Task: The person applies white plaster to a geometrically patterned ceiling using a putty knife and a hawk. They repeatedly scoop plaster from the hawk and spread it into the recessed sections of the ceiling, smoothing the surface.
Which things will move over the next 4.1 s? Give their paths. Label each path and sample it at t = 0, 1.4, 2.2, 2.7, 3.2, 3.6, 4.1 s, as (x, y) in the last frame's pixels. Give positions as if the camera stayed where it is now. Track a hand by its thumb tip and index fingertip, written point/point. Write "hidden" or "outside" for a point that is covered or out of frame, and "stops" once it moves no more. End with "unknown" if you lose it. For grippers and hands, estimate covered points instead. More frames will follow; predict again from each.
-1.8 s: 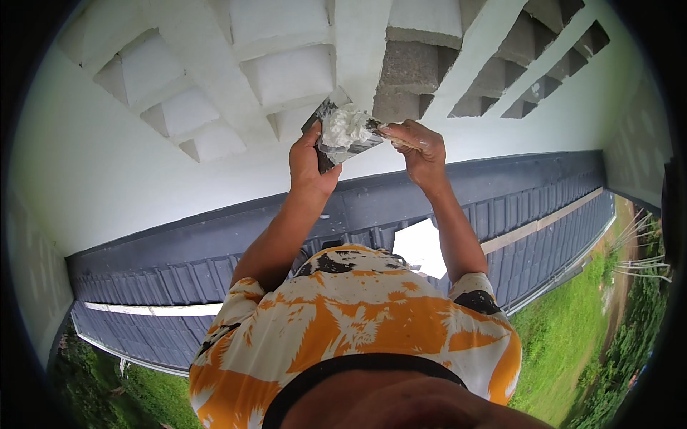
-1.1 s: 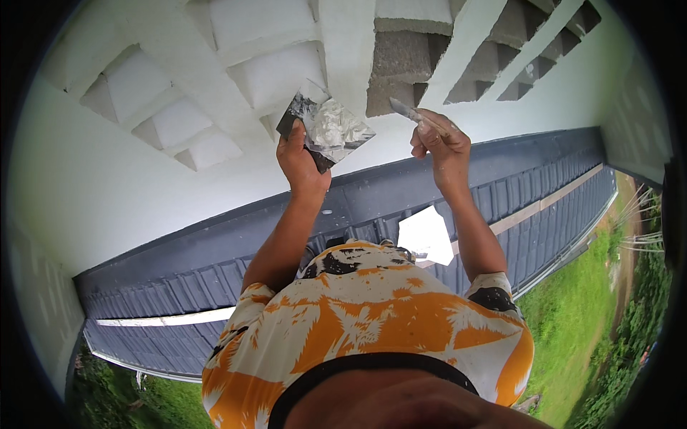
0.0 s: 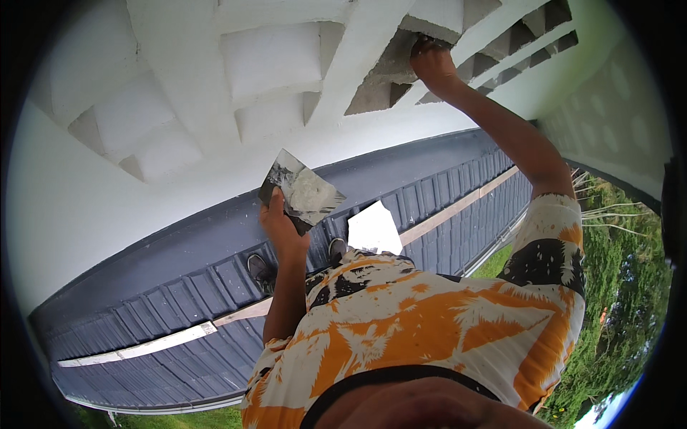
wide metal hawk with plaster: (302, 192) (285, 224) (288, 223) (288, 225) (285, 225) (282, 206) (314, 168)
small putty knife: (421, 45) (422, 37) (430, 38) (429, 33) (424, 35) (409, 86) (378, 190)
left hand: (276, 190)/(279, 181) (264, 226)/(268, 218) (269, 224)/(272, 219) (269, 226)/(272, 221) (266, 227)/(269, 220) (257, 210)/(261, 198) (288, 162)/(293, 152)
right hand: (425, 56)/(425, 50) (424, 58)/(425, 58) (428, 59)/(428, 59) (432, 51)/(432, 49) (422, 60)/(424, 58) (419, 96)/(414, 90) (408, 183)/(379, 187)

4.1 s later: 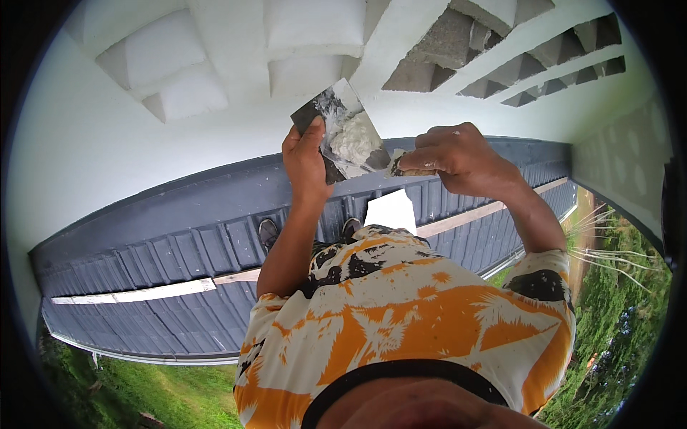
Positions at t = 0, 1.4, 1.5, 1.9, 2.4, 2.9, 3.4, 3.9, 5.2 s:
wide metal hawk with plaster: (341, 131) (311, 175) (310, 174) (295, 185) (285, 176) (278, 182) (279, 182) (265, 186) (261, 187)
small putty knife: (406, 164) (468, 37) (467, 37) (460, 77) (463, 64) (466, 51) (469, 43) (483, 56) (504, 84)
left hand: (316, 120)/(322, 112) (287, 166)/(293, 161) (287, 166)/(291, 158) (276, 176)/(279, 168) (264, 165)/(268, 157) (256, 172)/(259, 164) (256, 175)/(260, 167) (245, 178)/(251, 169) (243, 177)/(250, 165)
right hand: (438, 163)/(407, 160) (455, 64)/(456, 63) (455, 67)/(456, 65) (458, 98)/(460, 83) (465, 82)/(471, 77) (469, 63)/(468, 63) (459, 47)/(462, 51) (479, 57)/(481, 63) (500, 83)/(501, 86)

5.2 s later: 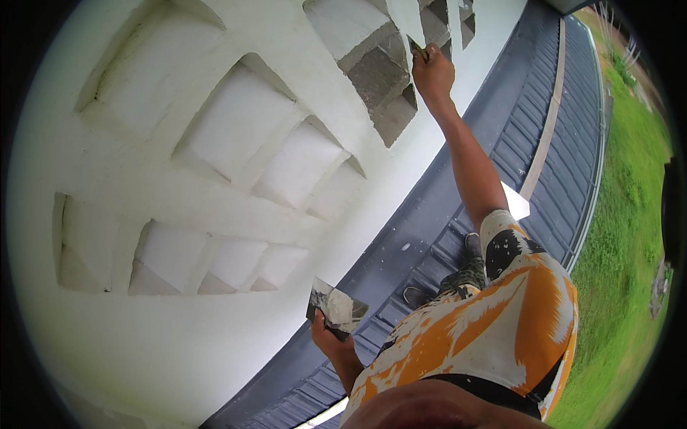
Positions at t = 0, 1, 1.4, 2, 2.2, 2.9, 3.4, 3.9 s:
small putty knife: (418, 49) (386, 54) (401, 60) (402, 73) (394, 52) (389, 44) (407, 78) (399, 43)
right hand: (414, 53)/(419, 53) (391, 59)/(394, 56) (398, 63)/(406, 65) (403, 73)/(408, 74) (397, 56)/(400, 56) (391, 46)/(395, 46) (416, 79)/(417, 76) (403, 46)/(406, 43)

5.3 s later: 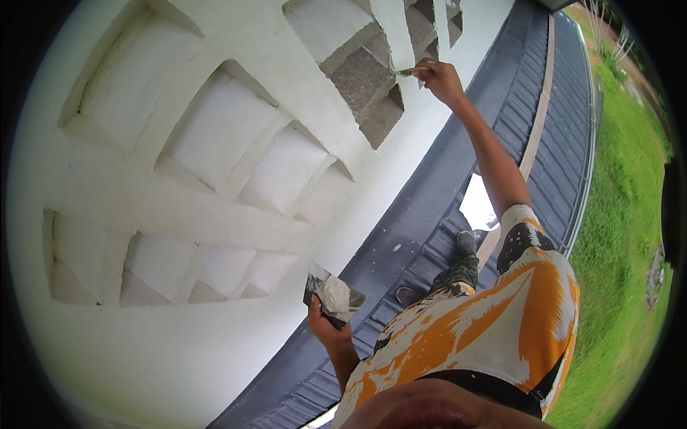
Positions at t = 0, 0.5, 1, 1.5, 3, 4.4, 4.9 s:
wide metal hawk with plaster: (333, 295) (345, 272) (357, 277) (350, 285) (342, 259) (285, 272) (292, 235)
small putty knife: (407, 72) (395, 26) (384, 11) (393, 76) (385, 193) (386, 152) (390, 196)
left hand: (313, 298)/(317, 284) (323, 278)/(326, 260) (333, 285)/(334, 267) (326, 292)/(327, 274) (318, 254)/(334, 242) (256, 274)/(259, 251) (255, 232)/(257, 217)
right hand: (416, 70)/(412, 69) (403, 21)/(399, 19) (393, 7)/(392, 8) (402, 71)/(396, 68) (393, 189)/(392, 187) (402, 129)/(405, 145) (411, 198)/(398, 191)

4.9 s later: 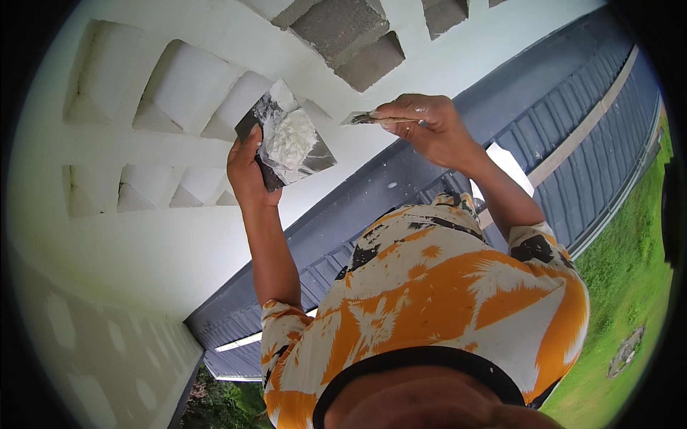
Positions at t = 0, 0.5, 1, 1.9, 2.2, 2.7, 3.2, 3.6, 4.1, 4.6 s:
wide metal hawk with plaster: (286, 137) (301, 134) (271, 151) (280, 227) (280, 231) (285, 225) stops
small putty knife: (368, 118) (346, 145) (355, 125) (322, 11) (325, 8) (331, 5) (325, 14) (330, 18) (327, 10) outside
left hand: (255, 129)/(261, 118) (273, 123)/(278, 116) (247, 150)/(250, 140) (264, 223)/(268, 216) (265, 225)/(270, 218) (271, 220)/(276, 214) stops
right hand: (388, 124)/(376, 115) (382, 144)/(355, 139) (377, 114)/(360, 108) (341, 26)/(333, 16) (340, 23)/(336, 10) (344, 14)/(346, 6) (340, 29)/(341, 25) (346, 32)/(347, 26) (340, 26)/(334, 15) (345, 8)/(348, 2)

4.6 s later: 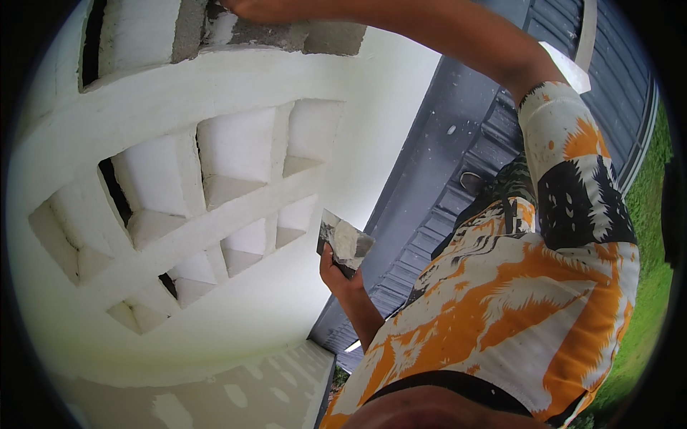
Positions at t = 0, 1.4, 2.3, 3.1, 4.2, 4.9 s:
wide metal hawk with plaster: (343, 242) (353, 232) (354, 232) (353, 230) (357, 229) (359, 227)
small putty knife: (218, 10) (222, 9) (224, 16) (208, 15) (243, 6) outside
left hand: (326, 246)/(328, 235) (335, 237)/(338, 224) (337, 237)/(339, 226) (335, 231)/(339, 222) (340, 232)/(344, 220) (341, 229)/(345, 218)
right hand: (238, 7)/outside (250, 4)/(229, 2) (252, 22)/(248, 14) (235, 18)/(231, 14) (261, 2)/outside (249, 2)/outside

